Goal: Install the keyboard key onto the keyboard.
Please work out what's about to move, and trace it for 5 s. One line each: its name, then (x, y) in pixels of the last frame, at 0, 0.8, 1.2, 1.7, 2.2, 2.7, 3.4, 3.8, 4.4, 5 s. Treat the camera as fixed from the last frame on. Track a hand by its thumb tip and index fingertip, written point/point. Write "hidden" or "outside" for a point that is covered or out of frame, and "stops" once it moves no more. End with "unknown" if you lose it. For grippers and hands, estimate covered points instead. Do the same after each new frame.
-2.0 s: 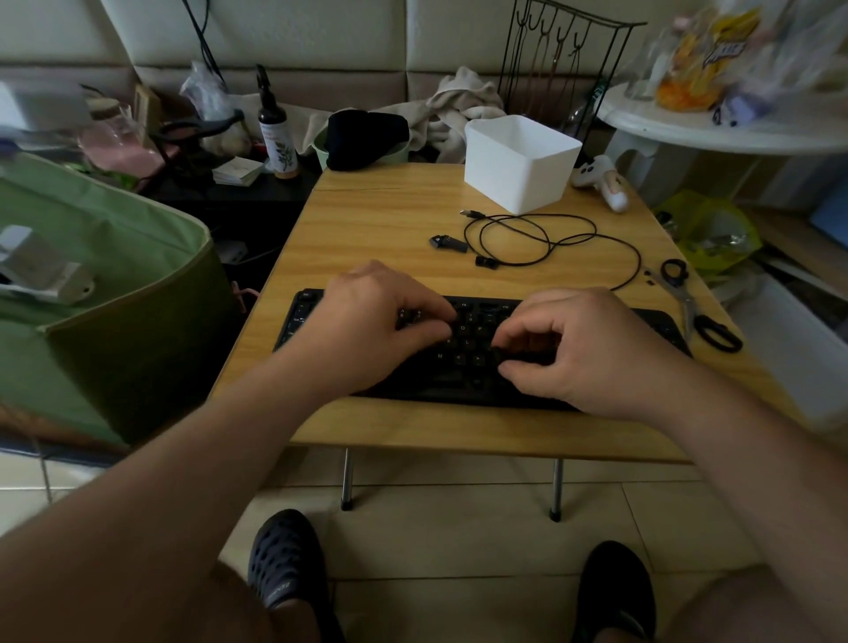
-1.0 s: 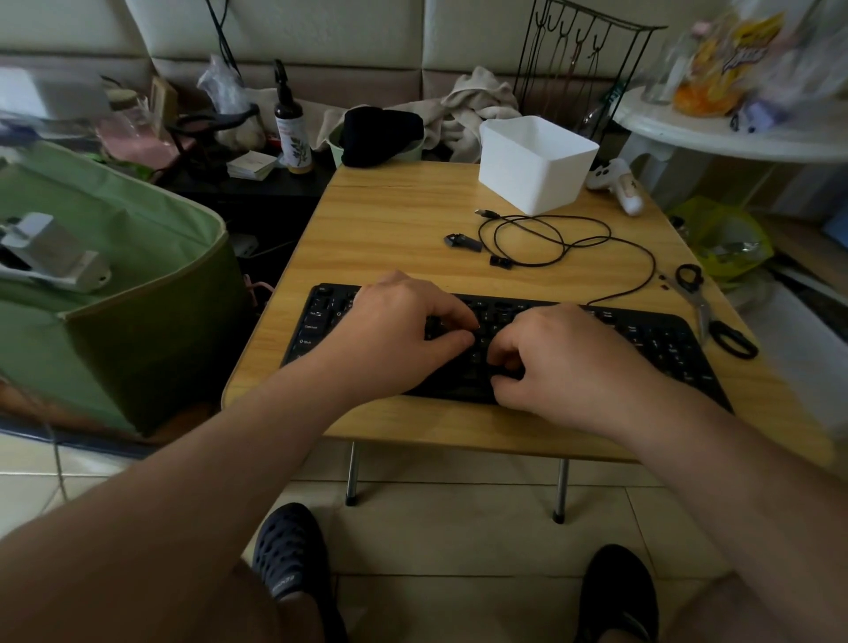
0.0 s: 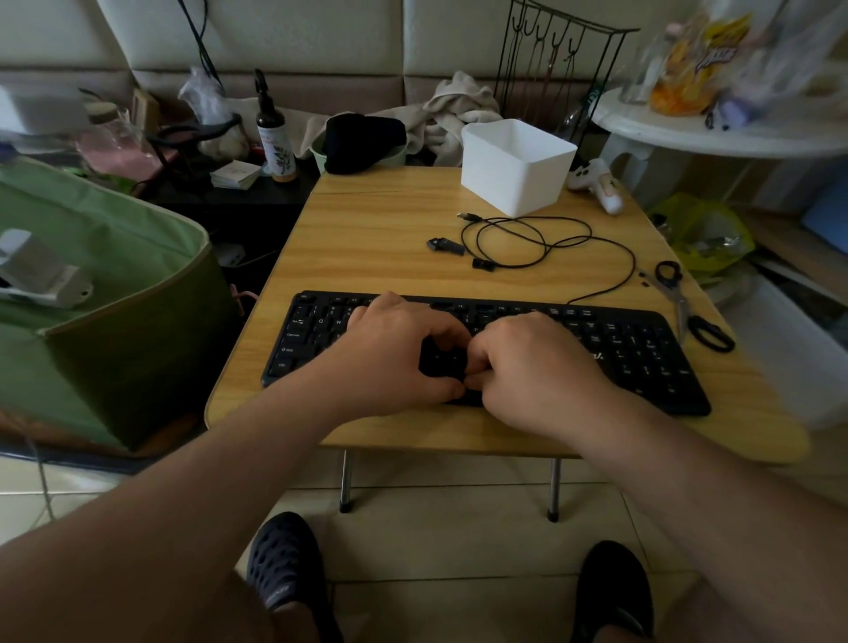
wide black keycap: (452, 247) (452, 247) (452, 247) (456, 261) (467, 279) (511, 250) (540, 253) (600, 273) (681, 359) (649, 386)
left hand: (465, 384)/(471, 343) (481, 355)/(472, 332) (442, 261)/(447, 234) (449, 260)/(469, 251) (458, 274)/(467, 265) (495, 247)/(508, 241) (527, 278)/(541, 256) (584, 287)/(593, 287) (609, 340)/(633, 333) (639, 381)/(636, 370)
right hand: (470, 377)/(468, 379) (470, 357)/(506, 358) (504, 288)/(504, 293) (519, 287)/(523, 291) (525, 288)/(524, 291) (522, 276)/(517, 219) (546, 263)/(542, 236) (604, 285)/(601, 268) (674, 373)/(666, 349) (648, 392)/(643, 376)

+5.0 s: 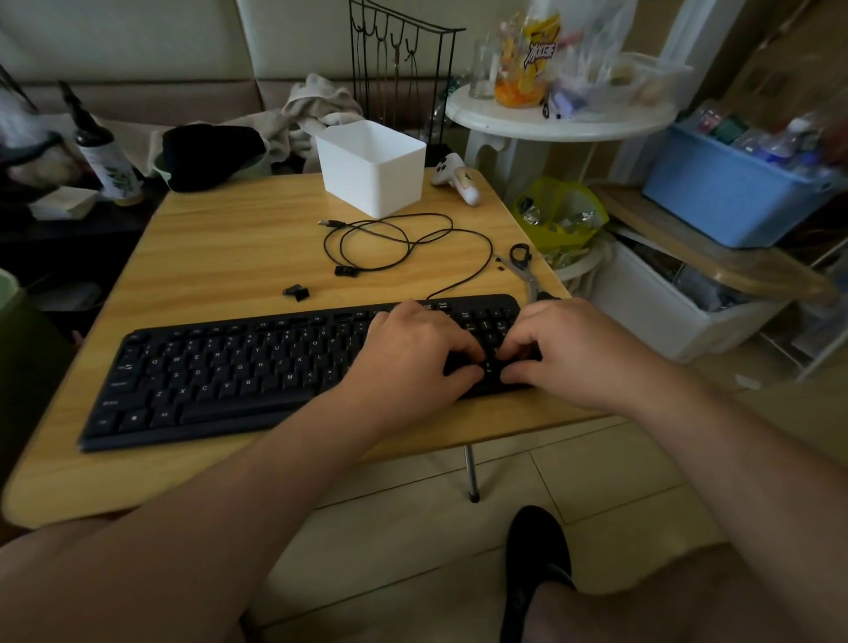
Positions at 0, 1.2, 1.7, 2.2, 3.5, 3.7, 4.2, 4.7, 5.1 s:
small black keycap: (292, 290) (292, 290) hidden hidden (355, 254) (353, 255) (363, 251) (360, 261) (346, 268)
left hand: (483, 364)/(484, 354) (483, 364)/(473, 372) (358, 286)/(372, 275) (314, 291)/(312, 273) (345, 259)/(351, 235) (345, 254)/(352, 240) (350, 256)/(352, 235) (349, 264)/(349, 244) (340, 268)/(339, 253)
right hand: (495, 372)/(491, 358) (502, 363)/(497, 374) (488, 358)/(516, 350) (415, 300)/(435, 305) (352, 263)/(347, 242) (348, 263)/(345, 248) (353, 268)/(355, 240) (360, 267)/(354, 254) (345, 276)/(340, 269)

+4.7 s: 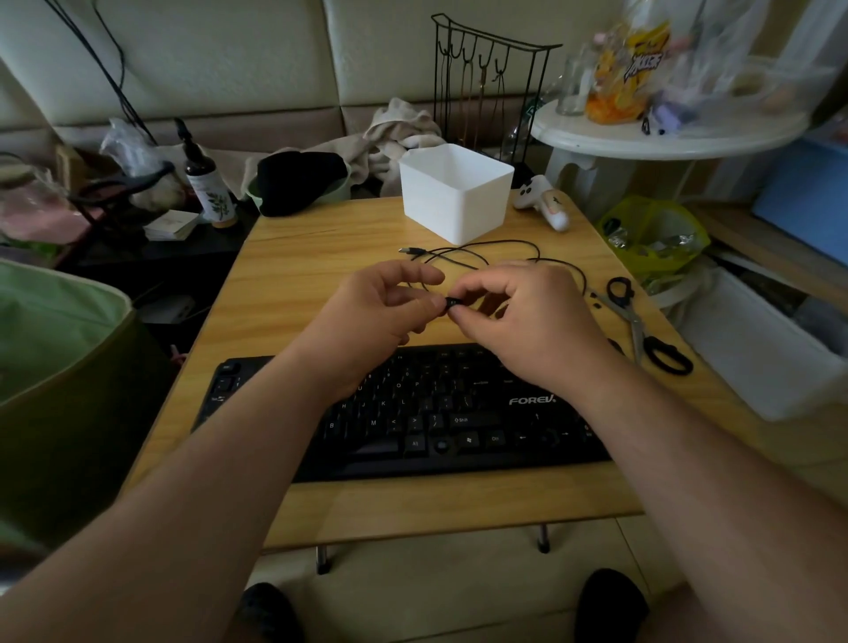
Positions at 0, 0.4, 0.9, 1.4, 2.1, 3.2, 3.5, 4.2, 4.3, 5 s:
small black keycap: (452, 302) (436, 310) (406, 331) (379, 351) hidden hidden hidden hidden hidden hidden
black Windows keycap: (389, 330) (389, 330) (389, 330) hidden hidden (402, 321) (408, 315) (432, 292) (432, 289) (426, 298)
left hand: (440, 304)/(441, 282) (431, 310)/(430, 293) (328, 324)/(338, 313) (343, 337)/(351, 332) (374, 349)/(371, 348) (400, 311)/(396, 297) (412, 317)/(408, 313) (424, 300)/(433, 293) (425, 298)/(435, 289) (428, 315)/(437, 294)
right hand: (452, 309)/(447, 295) (435, 317)/(430, 310) (412, 327)/(409, 322) (381, 359)/(379, 348) (382, 363)/(374, 355) (446, 308)/(448, 311) (453, 309)/(451, 312) (450, 298)/(435, 254) (452, 298)/(439, 251) (433, 309)/(416, 281)

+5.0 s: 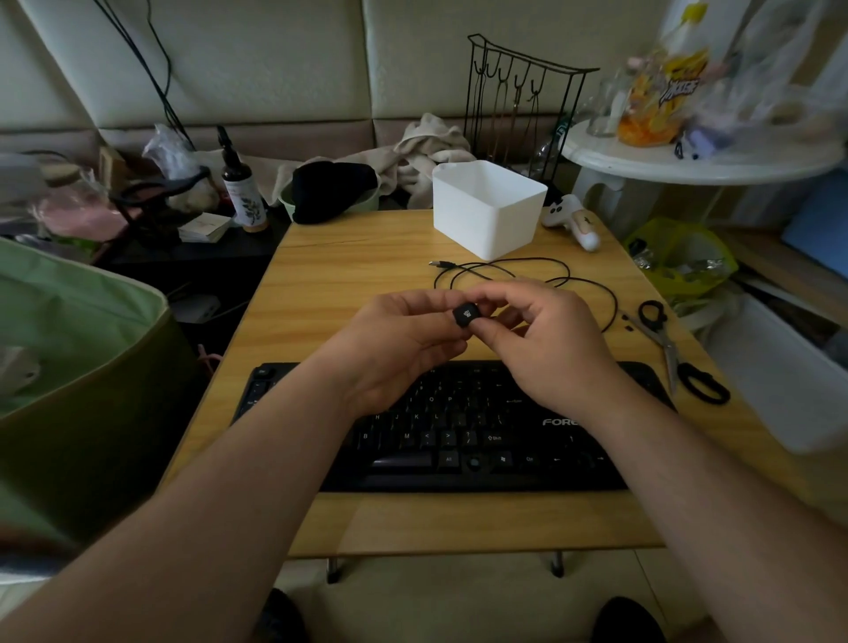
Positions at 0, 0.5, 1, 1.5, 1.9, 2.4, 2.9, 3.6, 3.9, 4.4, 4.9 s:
black Windows keycap: (466, 314) (468, 314) (485, 371) (493, 453) (479, 454) hidden hidden (475, 458) (475, 458) (475, 431) (474, 402)
left hand: (466, 331)/(474, 310) (453, 321)/(463, 306) (470, 372)/(471, 350) (448, 426)/(459, 404) (475, 452)/(473, 439) (478, 455)/(471, 447) (478, 451)/(475, 447) (446, 420)/(448, 418) (449, 450)/(444, 422) (457, 453)/(450, 416) (462, 417)/(476, 404)
right hand: (471, 325)/(457, 297) (472, 323)/(464, 298) (485, 388)/(476, 368) (489, 465)/(483, 441) (471, 466)/(468, 441) (471, 456)/(478, 461) (475, 465)/(485, 467) (490, 437)/(476, 430) (464, 473)/(466, 440) (460, 482)/(478, 451) (467, 424)/(485, 402)

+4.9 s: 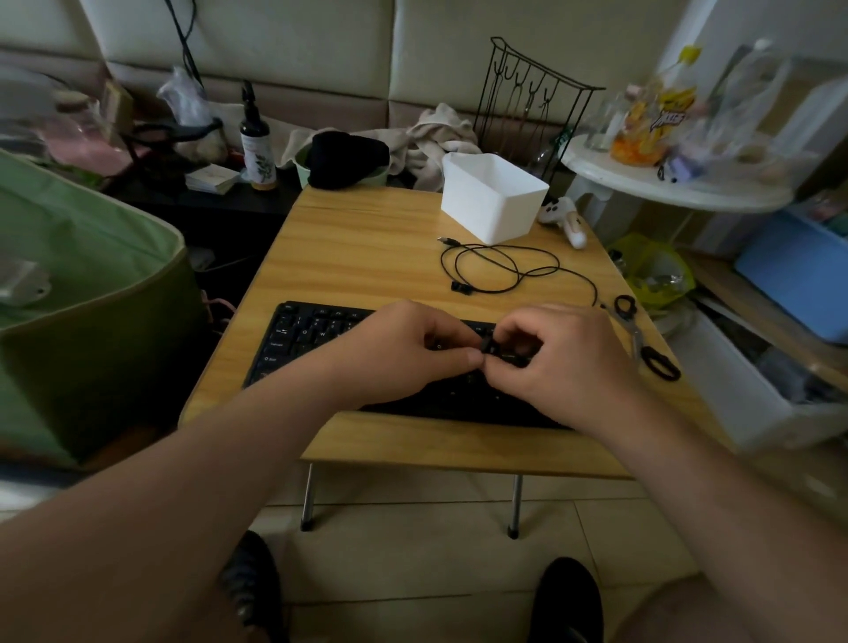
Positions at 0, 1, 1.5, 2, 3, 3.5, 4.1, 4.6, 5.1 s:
black Windows keycap: (486, 345) (482, 337) (486, 348) (484, 361) (476, 391) hidden hidden hidden (475, 395)
small black keycap: (457, 286) (457, 286) (457, 286) (457, 286) (457, 286) (457, 286) (457, 286) (457, 286) (483, 287)
left hand: (477, 354)/(487, 346) (475, 324)/(484, 340) (476, 340)/(485, 348) (469, 347)/(474, 351) (479, 387)/(475, 376) (478, 386)/(469, 381) (477, 382)/(473, 381) (447, 287)/(459, 272) (463, 279)/(459, 283)
right hand: (479, 361)/(494, 346) (492, 346)/(485, 317) (491, 357)/(487, 328) (489, 370)/(482, 353) (465, 393)/(466, 387) (470, 386)/(467, 390) (478, 380)/(476, 388) (471, 361)/(483, 368) (543, 305)/(548, 308)

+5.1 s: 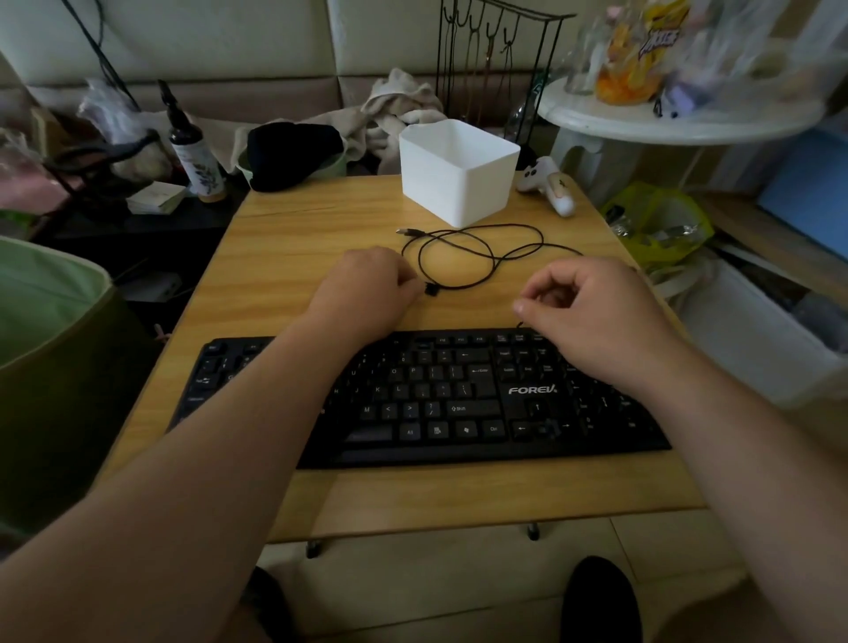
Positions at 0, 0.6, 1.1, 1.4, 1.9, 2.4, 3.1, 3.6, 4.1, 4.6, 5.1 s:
small black keycap: (442, 288) (482, 287) (477, 298) (483, 295) (475, 287) (457, 331) (425, 337) hidden hidden hidden hidden
left hand: (420, 279)/(419, 284) (468, 294)/(496, 287) (465, 303)/(491, 311) (468, 295)/(490, 311) (456, 286)/(474, 293) (392, 300)/(404, 293) (416, 326)/(417, 324) (418, 328)/(421, 329) (415, 329)/(417, 331) (399, 296)/(431, 273) (427, 296)/(429, 293)
right hand: (514, 304)/(519, 307) (493, 294)/(488, 272) (482, 303)/(475, 267) (479, 302)/(484, 283) (485, 293)/(483, 272) (456, 334)/(457, 324) (423, 341)/(423, 335) (429, 338)/(429, 340) (429, 339)/(431, 342) (424, 330)/(432, 330) (450, 306)/(467, 319)

